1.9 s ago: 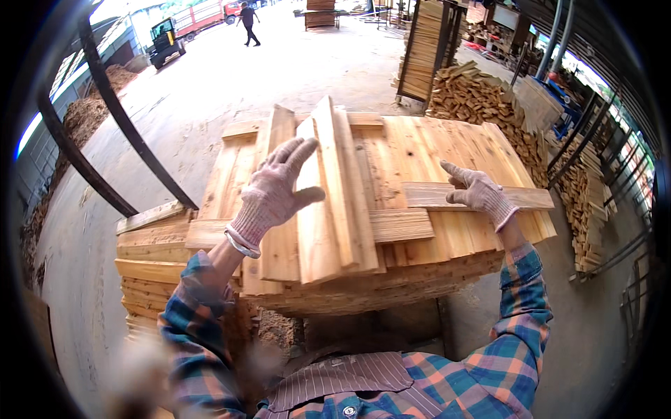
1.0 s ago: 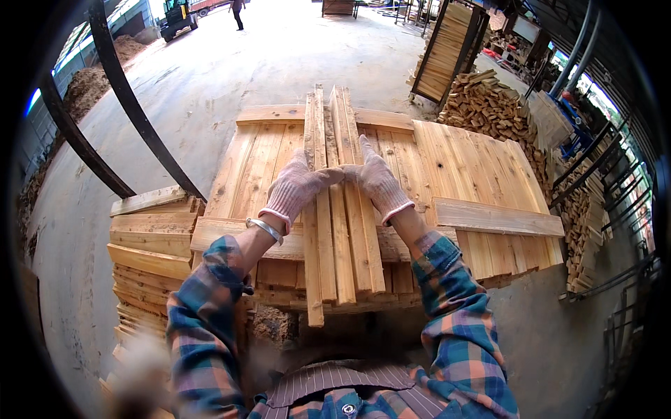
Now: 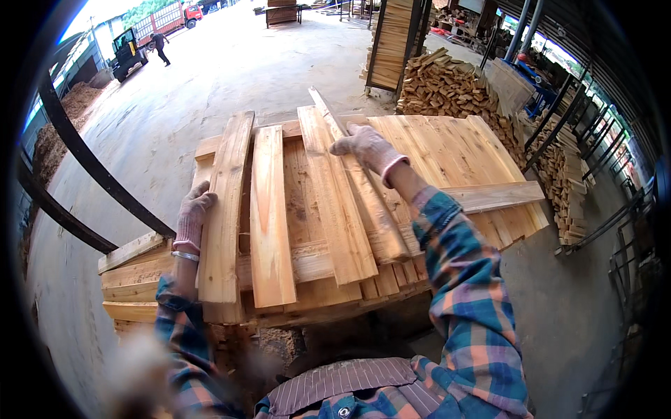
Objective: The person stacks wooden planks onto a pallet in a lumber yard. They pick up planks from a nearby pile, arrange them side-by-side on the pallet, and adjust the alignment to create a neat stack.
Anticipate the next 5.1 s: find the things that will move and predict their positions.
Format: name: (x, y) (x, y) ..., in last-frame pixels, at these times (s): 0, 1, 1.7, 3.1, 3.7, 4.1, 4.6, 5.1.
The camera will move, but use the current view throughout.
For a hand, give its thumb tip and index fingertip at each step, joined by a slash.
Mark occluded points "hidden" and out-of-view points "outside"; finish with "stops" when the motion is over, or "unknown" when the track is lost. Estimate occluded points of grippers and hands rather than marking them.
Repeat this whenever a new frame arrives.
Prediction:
bunch of wooden planks: (273, 209) (247, 214) (263, 218) (300, 202) (269, 191) (257, 177) stops
light wooden plank: (359, 178) (415, 131) (439, 114) stops
left hand: (212, 195)/(207, 184) (225, 213)/(194, 191) (212, 211)/(182, 191) (216, 195)/(218, 200) (186, 195)/(182, 196) outside outside outside
right hand: (336, 153)/(347, 141) (420, 122)/(415, 115) (330, 178)/(338, 150) (339, 180)/(334, 172) (292, 197)/(286, 178) (270, 297)/(238, 280) outside outside

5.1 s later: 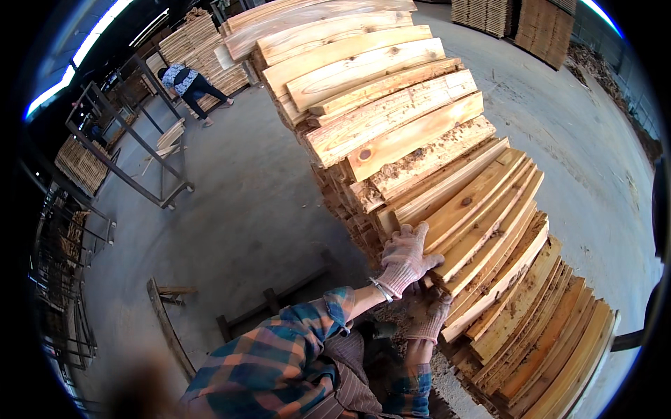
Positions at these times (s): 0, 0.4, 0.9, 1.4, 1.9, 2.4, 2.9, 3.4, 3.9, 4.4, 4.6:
bunch of knotty wooden planks: (484, 215) (495, 236) (495, 239) (471, 280) (452, 307) (462, 329) hidden hidden hidden hidden hidden
left hand: (444, 257)/(425, 216) (457, 277)/(450, 276) (472, 258)/(458, 258) (433, 311)/(431, 303) (391, 346)/(399, 331) (410, 320)/(418, 307) unknown
right hand: (449, 288)/(434, 277) (493, 330)/(482, 332) (500, 288)/(499, 284) (471, 341)/(461, 329) (421, 368)/(440, 353) (477, 379)/(468, 361) unknown

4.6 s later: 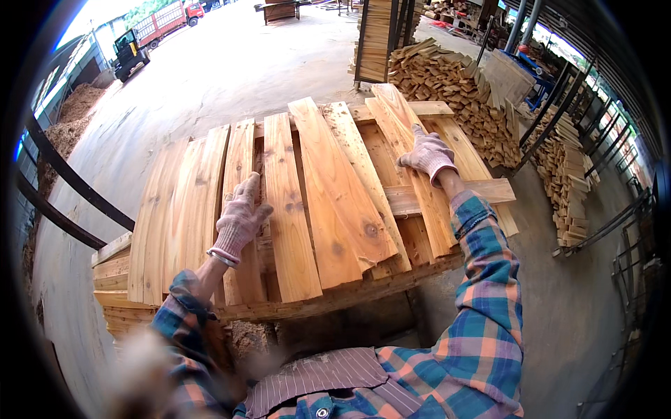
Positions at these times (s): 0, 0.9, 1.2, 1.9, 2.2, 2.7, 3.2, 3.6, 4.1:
bunch of knotty wooden planks: (341, 194) (328, 191) (332, 195) (335, 193) (327, 194) (326, 194) (328, 191) (330, 191) (323, 195)
orange-tinted wooden plank: (241, 207) (189, 215) (177, 231) stops
left hand: (275, 204)/(258, 179) (205, 207)/(185, 179) (192, 220)/(170, 203) (320, 187)/(296, 153) (298, 190)/(276, 165) (293, 186)/(291, 168) (300, 183)/(298, 166) (310, 175)/(293, 159) (299, 178)/(290, 155)
right hand: (403, 163)/(422, 127) (424, 148)/(420, 151) (401, 154)/(399, 154) (401, 153)/(402, 147) (401, 152)/(396, 144) (398, 151)/(397, 146) (397, 152)/(401, 143) (396, 152)/(399, 145) (398, 153)/(396, 147)

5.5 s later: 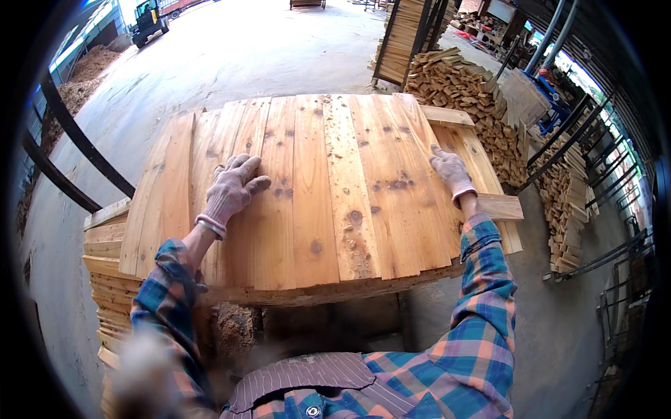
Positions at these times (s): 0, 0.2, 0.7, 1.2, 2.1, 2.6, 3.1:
bunch of knotty wooden planks: (330, 189) (336, 184) (291, 196) stops
orange-tinted wooden plank: (176, 194) (178, 210) (166, 219) (215, 304) (183, 225) (199, 206) (199, 206)
left hand: (264, 179)/(247, 154) (218, 179)/(184, 155) (153, 170)/(142, 158) (174, 304)/(186, 295) (196, 351)/(198, 345) (195, 415)/(203, 413) (181, 401)/(186, 404)
right hand: (428, 157)/(436, 145) (438, 160)/(439, 148) (175, 285)/(192, 228) (270, 310)/(236, 297) (252, 264)/(220, 228) (201, 369)/(194, 355) (179, 380)/(187, 384)

